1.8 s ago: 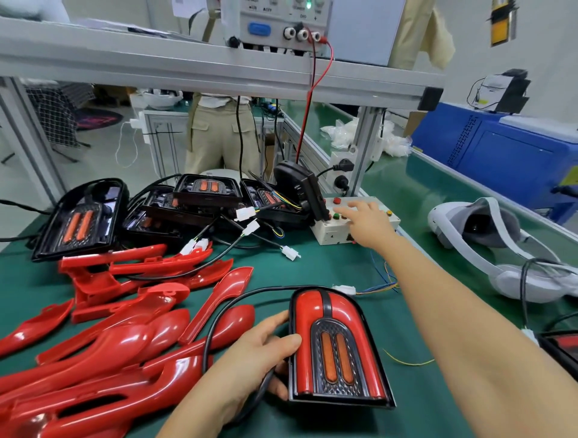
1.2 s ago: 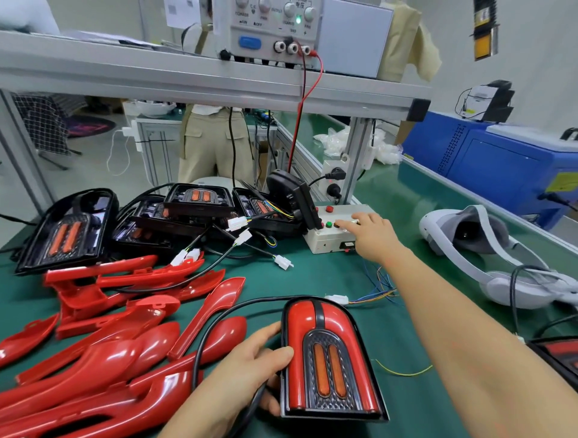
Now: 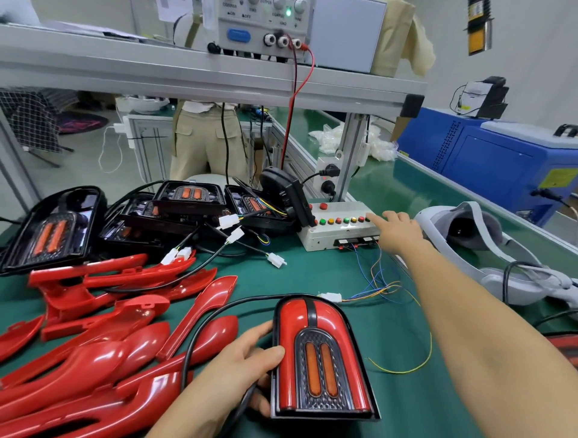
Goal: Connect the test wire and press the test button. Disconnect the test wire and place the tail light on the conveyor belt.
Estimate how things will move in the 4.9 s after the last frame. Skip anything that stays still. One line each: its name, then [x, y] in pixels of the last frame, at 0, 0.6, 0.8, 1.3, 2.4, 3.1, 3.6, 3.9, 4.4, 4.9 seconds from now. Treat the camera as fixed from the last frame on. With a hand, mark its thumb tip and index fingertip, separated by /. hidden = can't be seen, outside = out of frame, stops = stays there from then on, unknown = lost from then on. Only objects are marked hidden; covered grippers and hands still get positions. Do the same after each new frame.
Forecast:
test wire with white connector: [336, 297] [336, 297] [336, 297] [336, 297] [339, 303] [333, 283] [358, 275] [353, 296] stops
left hand: [285, 344]/[281, 316] [285, 344]/[283, 321] [285, 347]/[283, 319] [287, 349]/[286, 320] [283, 343]/[278, 319] [324, 280]/[317, 279] [309, 267]/[296, 278] [324, 247]/[323, 248] [300, 302]/[280, 274] [209, 370]/[230, 381]
right hand: [389, 234]/[370, 211] [389, 235]/[369, 212] [389, 234]/[369, 212] [388, 235]/[367, 214] [336, 298]/[336, 293] [336, 285]/[338, 289] [369, 277]/[366, 280] [370, 291]/[372, 277] [374, 306]/[357, 309] [366, 341]/[367, 372]

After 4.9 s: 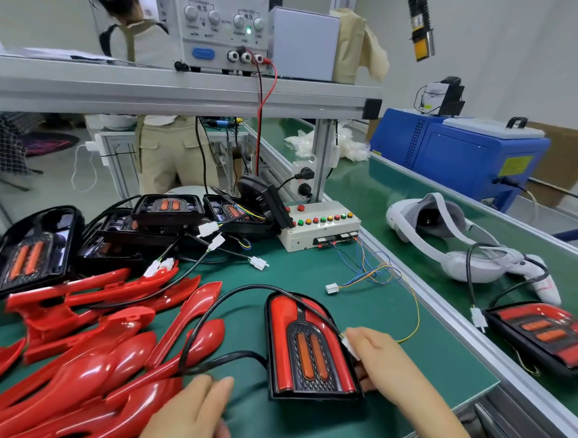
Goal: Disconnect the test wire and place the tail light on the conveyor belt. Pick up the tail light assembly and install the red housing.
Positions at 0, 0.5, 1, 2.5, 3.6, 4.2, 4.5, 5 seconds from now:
tail light with red covers: [312, 348] [306, 347] [359, 281] [550, 305] [525, 288] hidden hidden hidden
left hand: [198, 368]/[219, 378] [296, 366]/[271, 343] [345, 293]/[333, 268] [472, 342]/[456, 311] [357, 324]/[355, 304] [263, 325]/[272, 327] [255, 320]/[263, 321] [253, 317]/[260, 319]
right hand: [346, 328]/[349, 357] [332, 330]/[328, 348] [388, 287]/[370, 287] outside [485, 288]/[512, 291] [268, 211]/[289, 195] [267, 208]/[282, 201] [271, 209]/[278, 192]

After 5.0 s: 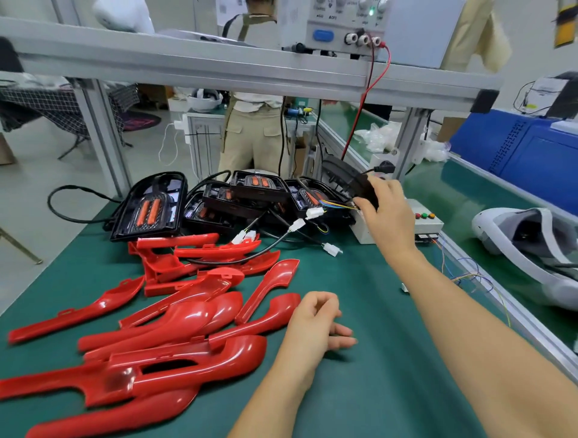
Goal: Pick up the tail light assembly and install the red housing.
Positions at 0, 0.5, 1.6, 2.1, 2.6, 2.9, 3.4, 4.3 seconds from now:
black tail light assembly: [349, 182] [342, 267] [344, 368] [329, 356] [327, 361] [330, 351] [332, 318] [333, 316]
curved red housing piece: [166, 329] [166, 329] [166, 329] [166, 329] [186, 319] [235, 258] [355, 343] [350, 344]
left hand: [335, 298]/[341, 301] [292, 253]/[291, 245] [308, 326]/[338, 284] [175, 291]/[166, 294] [190, 325]/[170, 315] [248, 265]/[235, 261] [369, 355]/[347, 345] [359, 345]/[343, 335]
right hand: [358, 197]/[367, 180] [358, 297]/[359, 274] [355, 298]/[343, 316] [372, 312]/[351, 326] [372, 314]/[348, 326] [380, 304]/[354, 315] [396, 303]/[354, 308] [370, 320]/[356, 303]

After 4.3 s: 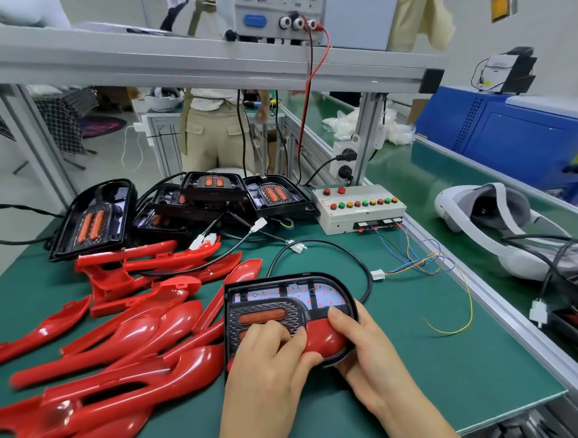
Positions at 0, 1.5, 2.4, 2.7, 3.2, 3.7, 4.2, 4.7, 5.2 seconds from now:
black tail light assembly: [289, 316] [297, 306] [301, 307] [307, 312] [310, 311] [307, 322] [311, 324] [299, 337] [297, 341]
curved red housing piece: [312, 340] [312, 330] [318, 330] [323, 335] [328, 336] [325, 344] [330, 345] [318, 356] [318, 360]
curved red housing piece: [34, 335] [34, 335] [34, 335] [34, 335] [34, 335] [34, 335] [34, 335] [39, 336] [128, 244]
left hand: [315, 343]/[302, 333] [264, 332]/[262, 300] [259, 335]/[265, 304] [278, 332]/[274, 311] [271, 327]/[268, 306] [293, 353]/[276, 312] [243, 332]/[243, 301] [31, 362]/[21, 338] [131, 268]/[136, 223]
right hand: [325, 316]/[314, 299] [339, 291]/[321, 287] [349, 293]/[322, 293] [354, 287]/[330, 292] [368, 280]/[334, 287] [355, 284]/[329, 295] [356, 284]/[331, 299] [344, 289]/[322, 311] [348, 292]/[324, 307]

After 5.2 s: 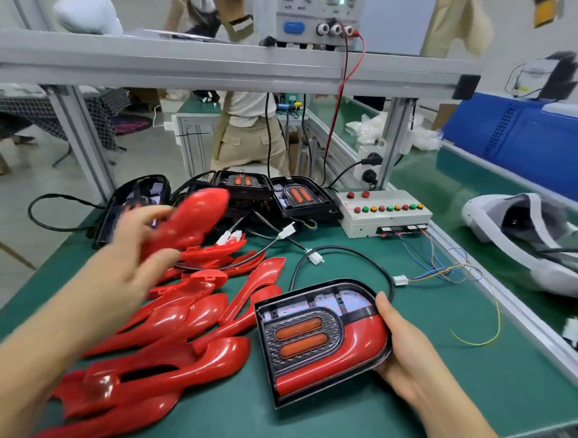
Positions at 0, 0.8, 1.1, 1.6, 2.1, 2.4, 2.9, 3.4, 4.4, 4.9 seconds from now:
black tail light assembly: [321, 339] [331, 337] [332, 337] [331, 336] [327, 334] [327, 337] [329, 343] [336, 339] [351, 326] [381, 312]
curved red housing piece: [341, 359] [342, 359] [343, 359] [342, 358] [342, 355] [343, 357] [347, 362] [357, 351] [382, 332] [409, 321]
curved red housing piece: [172, 235] [337, 295] [338, 296] [339, 294] [337, 297] [332, 298] [336, 301] [335, 295] [332, 306] [364, 282]
left hand: [174, 257]/[179, 216] [321, 297]/[315, 291] [317, 307]/[318, 294] [321, 296]/[318, 293] [319, 292]/[322, 283] [316, 278]/[309, 292] [330, 278]/[324, 299] [317, 285]/[327, 252] [311, 284]/[327, 300] [338, 332]/[332, 309]
right hand: [373, 295]/[348, 308] [377, 290]/[347, 306] [373, 291]/[347, 299] [372, 291]/[346, 300] [364, 292]/[347, 304] [365, 294]/[347, 304] [366, 296]/[353, 303] [390, 277]/[353, 293] [379, 285]/[364, 292] [404, 278]/[385, 288]

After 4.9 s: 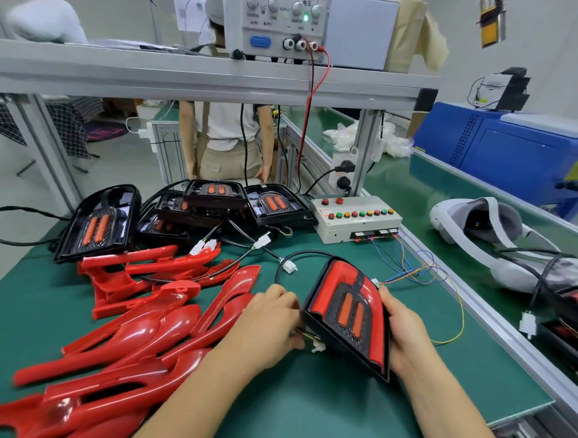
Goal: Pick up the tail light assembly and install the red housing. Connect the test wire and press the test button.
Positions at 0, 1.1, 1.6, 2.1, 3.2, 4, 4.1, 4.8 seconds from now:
test wire with white connector: [376, 283] [376, 283] [376, 283] [376, 283] [358, 261] [358, 269] [357, 271] [377, 288]
black tail light assembly: [350, 316] [368, 324] [305, 317] [319, 330] [319, 330] [319, 330] [319, 330] [313, 330]
curved red housing piece: [377, 323] [394, 335] [322, 328] [337, 343] stops
curved red housing piece: [329, 287] [354, 292] [300, 292] [322, 290] [322, 290] [322, 290] [322, 290] [313, 291]
left hand: [311, 338]/[305, 315] [312, 275]/[322, 271] [269, 138]/[288, 135] [323, 245]/[326, 251] [339, 254]/[339, 250] [350, 262]/[341, 267] [348, 264]/[342, 267] [306, 301]/[291, 312]
right hand: [373, 282]/[355, 292] [384, 289]/[371, 301] [341, 299]/[351, 289] [389, 288]/[380, 276] [361, 257]/[357, 253] [362, 266]/[358, 266] [360, 267]/[356, 268] [382, 290]/[377, 291]

